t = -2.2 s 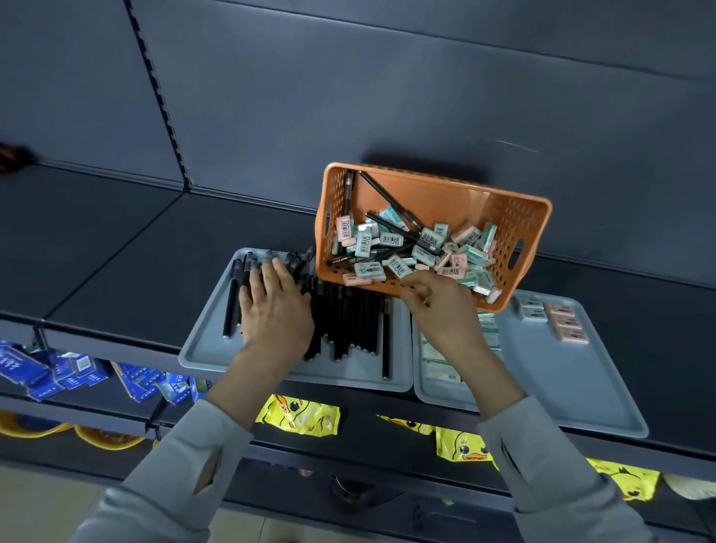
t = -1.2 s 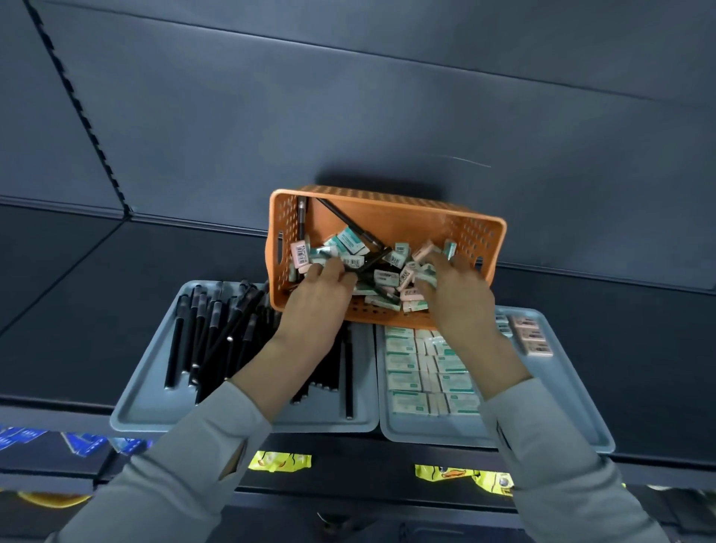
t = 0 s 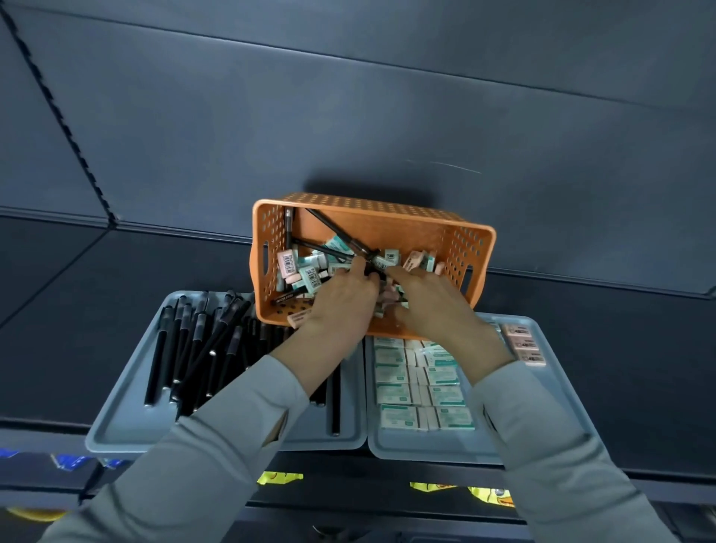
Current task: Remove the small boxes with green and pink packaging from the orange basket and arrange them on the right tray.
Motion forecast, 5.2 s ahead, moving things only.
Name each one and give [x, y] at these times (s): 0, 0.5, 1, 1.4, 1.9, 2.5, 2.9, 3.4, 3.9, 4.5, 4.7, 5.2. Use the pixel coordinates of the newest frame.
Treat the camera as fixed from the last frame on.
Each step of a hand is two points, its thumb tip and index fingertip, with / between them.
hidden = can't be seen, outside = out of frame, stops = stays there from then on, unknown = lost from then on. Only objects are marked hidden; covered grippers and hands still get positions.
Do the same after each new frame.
first handful of small green and pink boxes: hidden [389, 292] [375, 266] [340, 265] [345, 279] [337, 290] [337, 333] [344, 354] [331, 360] [396, 364] [431, 371] [456, 401]
green and white eraser box: hidden hidden hidden hidden [353, 265] [385, 279] [414, 359] hidden hidden hidden hidden hidden
small pink eraser box: hidden hidden hidden hidden hidden hidden hidden [368, 331] [433, 338] [504, 358] [583, 345] [537, 384]
left hand: [361, 302]/[368, 275] [375, 316]/[369, 289] [357, 262]/[359, 239] [316, 236]/[353, 241] [343, 240]/[355, 246] [351, 272]/[342, 262] [353, 304]/[351, 302] [363, 334]/[359, 321] [351, 321]/[346, 321] [414, 331]/[415, 336] [444, 323]/[447, 334] [470, 354]/[475, 362]
right hand: [396, 304]/[386, 265] [395, 311]/[393, 271] [372, 274]/[374, 251] [345, 262]/[337, 233] [369, 272]/[359, 254] [410, 273]/[400, 262] [399, 370]/[400, 354] [400, 345]/[396, 333] [443, 335]/[433, 323] [506, 360]/[507, 342] [586, 338]/[588, 331] [540, 381]/[532, 372]

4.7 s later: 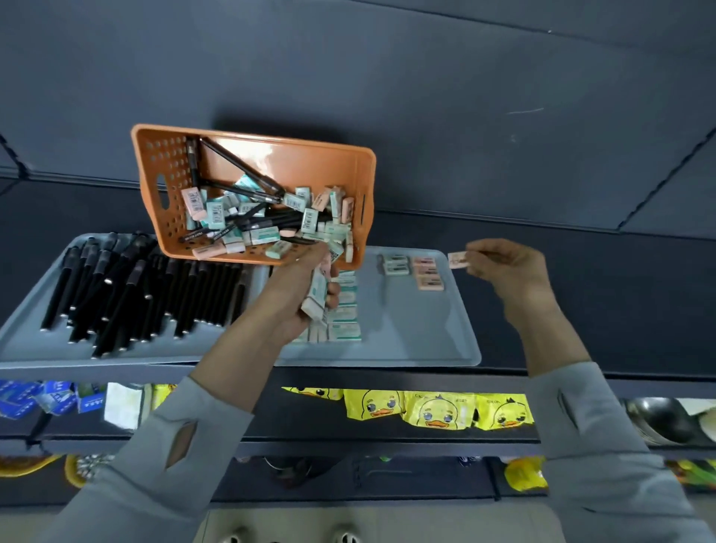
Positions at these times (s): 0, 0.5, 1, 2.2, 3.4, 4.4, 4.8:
first handful of small green and pink boxes: [318, 289] [342, 315] [327, 314] [316, 288] [346, 295] [337, 300] [356, 295]
small pink eraser box: [459, 260] [427, 302] [428, 291] stops
small green eraser box: hidden [363, 269] [385, 259] [392, 289] [396, 277] stops
small pink eraser box: hidden hidden hidden [329, 266] [426, 308] stops
small pink eraser box: hidden hidden hidden hidden [365, 277] [427, 284] [412, 322]
left hand: [330, 245]/[332, 255] [354, 272]/[362, 280] [348, 267]/[351, 277] [336, 272]/[341, 268] [363, 276]/[366, 272] [353, 267]/[350, 271] [369, 288]/[373, 274]
right hand: [468, 256]/[469, 250] [435, 302]/[429, 295] [397, 256]/[394, 252] [396, 292]/[391, 288] [422, 306]/[423, 299] [436, 280]/[429, 273] [407, 325]/[409, 314]

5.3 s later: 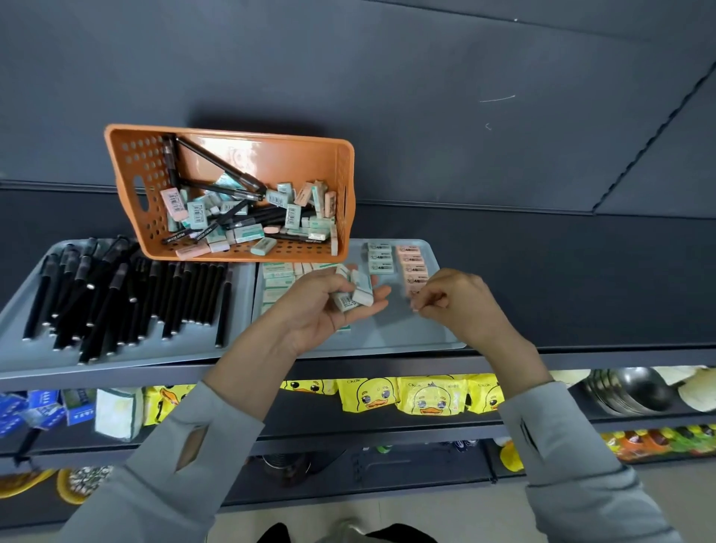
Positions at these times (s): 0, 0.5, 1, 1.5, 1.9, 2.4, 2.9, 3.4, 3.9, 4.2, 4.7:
first handful of small green and pink boxes: [351, 289] [321, 280] [253, 284] [273, 294] [248, 275] hidden hidden hidden hidden hidden hidden
green and white eraser box: [361, 288] [355, 275] [331, 280] hidden hidden hidden hidden hidden hidden hidden hidden
green and white eraser box: hidden [320, 266] [258, 271] [291, 277] [295, 284] [301, 272] hidden hidden hidden hidden hidden
small green eraser box: hidden hidden hidden hidden hidden [247, 295] [310, 271] [319, 261] stops
left hand: [357, 291]/[367, 271] [341, 280]/[349, 258] [245, 267]/[262, 264] [276, 266]/[288, 267] [256, 288]/[254, 260] [246, 264]/[264, 265] [295, 274]/[303, 258] [303, 268]/[303, 250] [302, 256]/[308, 244] [337, 283]/[326, 235] [332, 279]/[322, 237]
right hand: [423, 315]/[416, 310] [362, 268]/[362, 264] [332, 288]/[332, 272] [296, 266]/[295, 267] [310, 288]/[304, 274] [290, 275]/[283, 257] [326, 261]/[311, 258] [340, 259]/[331, 245] [333, 261]/[320, 255] [326, 261]/[321, 258] [323, 257]/[320, 251]

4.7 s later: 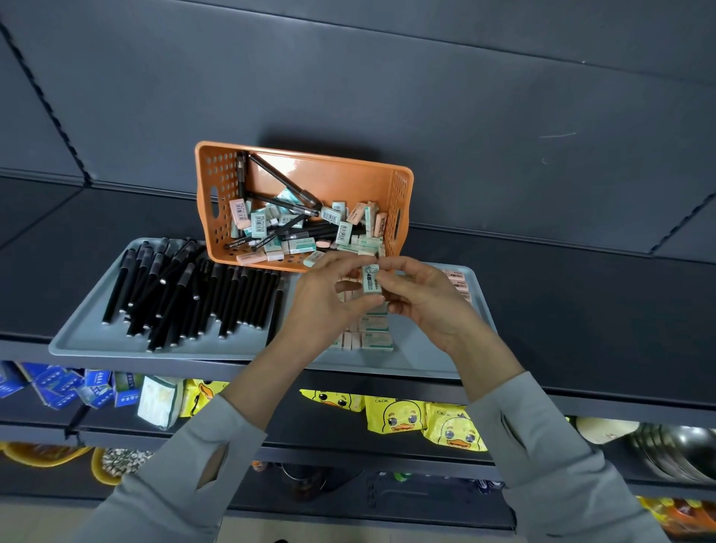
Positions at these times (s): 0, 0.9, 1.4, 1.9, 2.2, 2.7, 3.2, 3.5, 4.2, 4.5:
small green eraser box: [371, 279] [452, 285] [420, 315] [440, 281] [423, 301] [422, 300] hidden hidden hidden hidden
second handful of small green and pink boxes: hidden hidden hidden hidden hidden hidden hidden [320, 211] [336, 225] [342, 231]
left hand: [382, 297]/[376, 256] [377, 295]/[376, 258] [364, 311]/[374, 294] [364, 310]/[373, 296] [363, 310]/[373, 295] [333, 285]/[341, 267] [322, 249]/[313, 242] [315, 215]/[317, 197] [342, 235]/[342, 206] [340, 234]/[345, 208]
right hand: [375, 276]/[371, 269] [459, 276]/[465, 274] [423, 295]/[423, 289] [437, 293]/[435, 278] [429, 309]/[417, 296] [406, 262]/[391, 257] [371, 241]/[354, 226] [362, 231]/[359, 198] [356, 231]/[354, 214] [360, 226]/[352, 211]

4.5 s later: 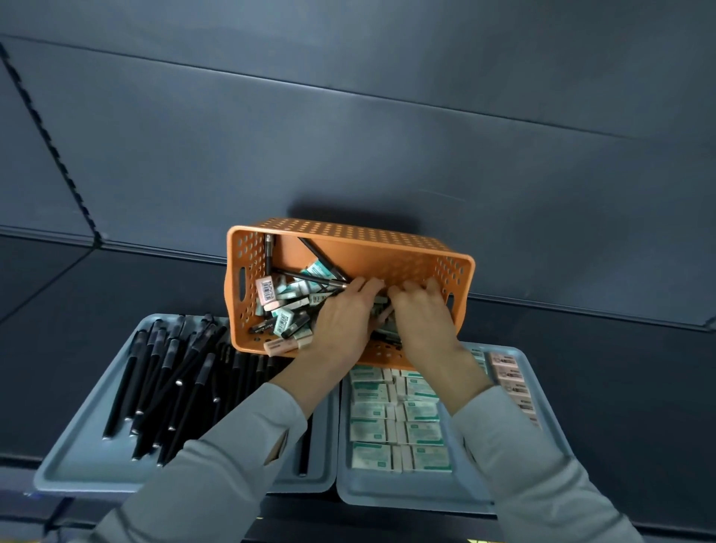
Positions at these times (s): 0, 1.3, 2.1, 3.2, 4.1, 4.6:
second handful of small green and pink boxes: [380, 310] [328, 302] [340, 399] [354, 401] [451, 420] [482, 446]
green and white eraser box: hidden [387, 307] [426, 412] hidden hidden hidden
small pink eraser box: hidden [344, 286] [365, 381] [436, 392] [530, 439] [553, 475]
small green eraser box: hidden hidden hidden hidden [434, 376] [470, 402]
left hand: [378, 314]/[383, 284] [341, 279]/[339, 267] [363, 377]/[364, 358] [364, 375]/[372, 371] [464, 399]/[472, 398] [499, 427]/[505, 428]
right hand: [402, 308]/[391, 288] [397, 293]/[392, 276] [429, 424]/[426, 402] [443, 393]/[445, 370] [520, 440]/[513, 424] [549, 473]/[543, 464]

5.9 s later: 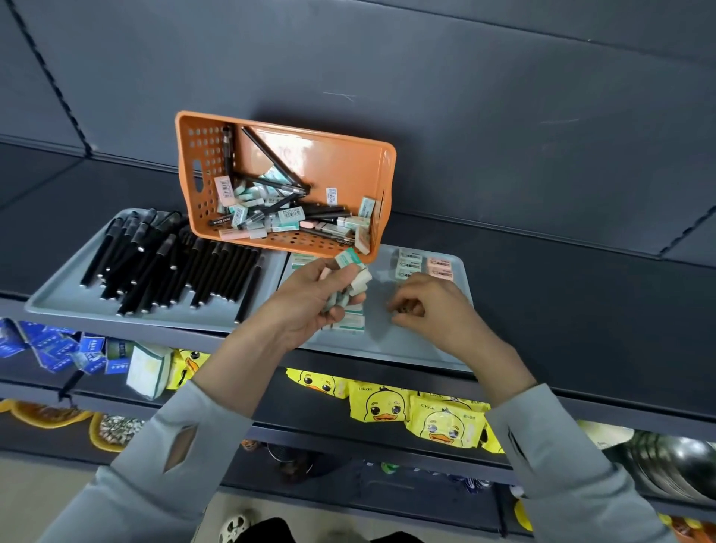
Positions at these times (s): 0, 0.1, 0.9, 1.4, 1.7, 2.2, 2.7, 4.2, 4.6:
second handful of small green and pink boxes: [347, 283] [352, 282] [298, 264] [290, 276] [292, 276] [314, 271] [330, 278] [342, 295] [347, 299]
green and white eraser box: [350, 261] [354, 259] [387, 278] [351, 293] hidden hidden hidden hidden hidden
small green eraser box: hidden hidden [302, 252] [303, 263] [327, 276] [405, 304] [403, 315] [399, 305] hidden
small pink eraser box: hidden hidden hidden hidden hidden hidden [323, 276] [357, 271] [368, 279]
left hand: [356, 266]/[357, 268] [358, 265]/[359, 271] [304, 257]/[303, 246] [302, 270]/[301, 266] [322, 276]/[317, 269] [321, 264]/[320, 251] [331, 267]/[345, 255] [354, 276]/[363, 271] [371, 282]/[370, 280]
right hand: [395, 317]/[390, 309] [409, 311]/[395, 311] [397, 281]/[391, 267] [343, 303]/[350, 293] [330, 259]/[329, 262] [413, 298]/[409, 286] [417, 312]/[404, 306] [406, 328]/[404, 313] [378, 271]/[377, 276]

